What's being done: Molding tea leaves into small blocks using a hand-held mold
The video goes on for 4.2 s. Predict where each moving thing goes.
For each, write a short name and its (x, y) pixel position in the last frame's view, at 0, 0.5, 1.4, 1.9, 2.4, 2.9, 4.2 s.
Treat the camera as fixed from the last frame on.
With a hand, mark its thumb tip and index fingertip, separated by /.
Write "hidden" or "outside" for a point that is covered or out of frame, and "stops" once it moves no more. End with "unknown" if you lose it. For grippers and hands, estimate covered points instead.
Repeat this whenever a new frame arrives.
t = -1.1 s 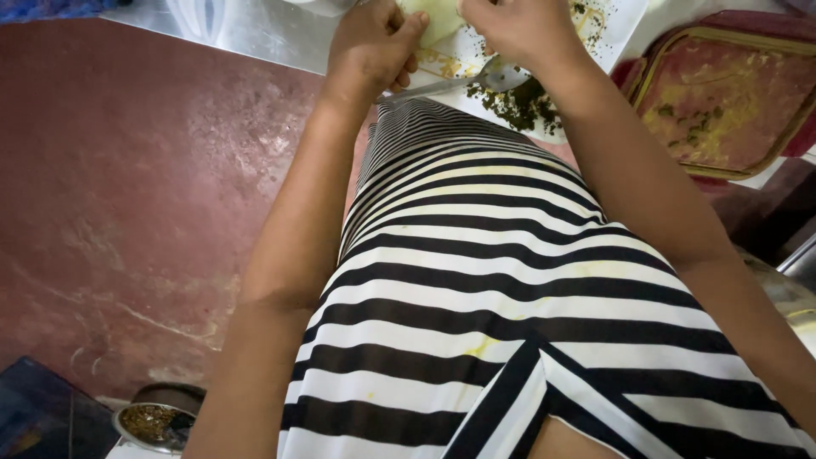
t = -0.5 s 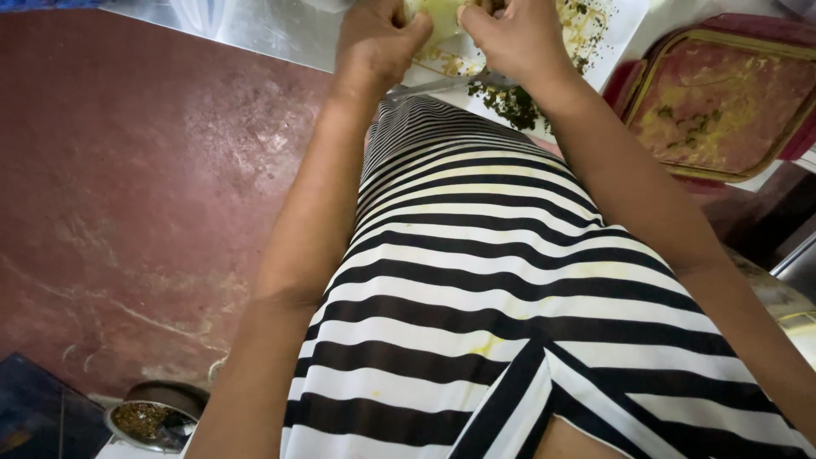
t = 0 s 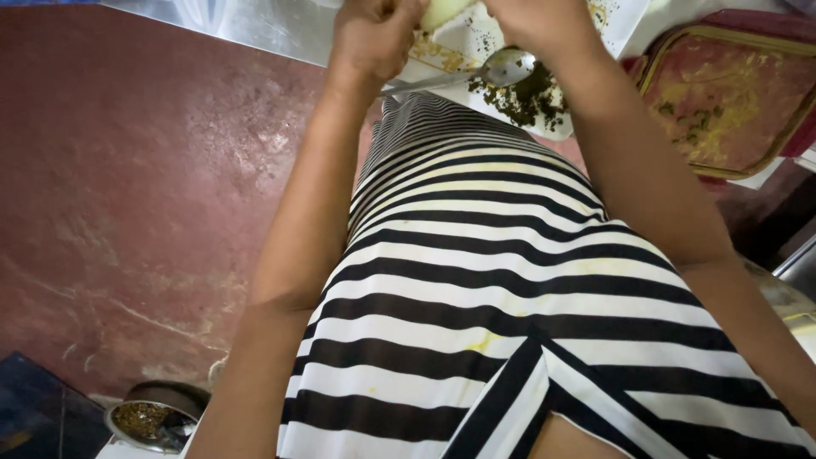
pale rectangular plastic mold: (444, 10) (437, 8) (478, 77) (503, 65) (556, 51) (588, 43) (572, 49)
metal spoon: (472, 74) (472, 74) hidden hidden (472, 71) (476, 35) hidden
left hand: outside/(401, 23) (409, 14)/(402, 26) (451, 92)/(437, 60) (462, 80)/(447, 56) (450, 77)/(441, 66) (418, 60)/(426, 64) (380, 58)/(404, 8)

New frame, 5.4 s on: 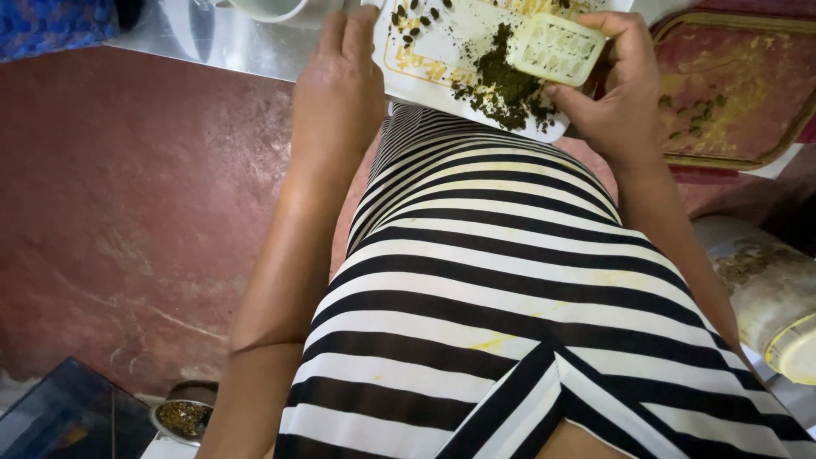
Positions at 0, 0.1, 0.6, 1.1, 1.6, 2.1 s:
pale rectangular plastic mold: (557, 50) (565, 49) (603, 58) (610, 82) (576, 106) (571, 100)
metal spoon: hidden hidden (465, 63) (474, 94) (471, 93) (501, 94)
left hand: (357, 70)/(371, 13) (364, 81)/(382, 33) (424, 115)/(441, 74) (435, 129)/(452, 95) (445, 142)/(450, 105) (473, 133)/(484, 105)
right hand: (554, 83)/(584, 27) (560, 81)/(591, 25) (592, 89)/(631, 36) (602, 114)/(635, 56) (575, 128)/(586, 93) (575, 125)/(577, 74)

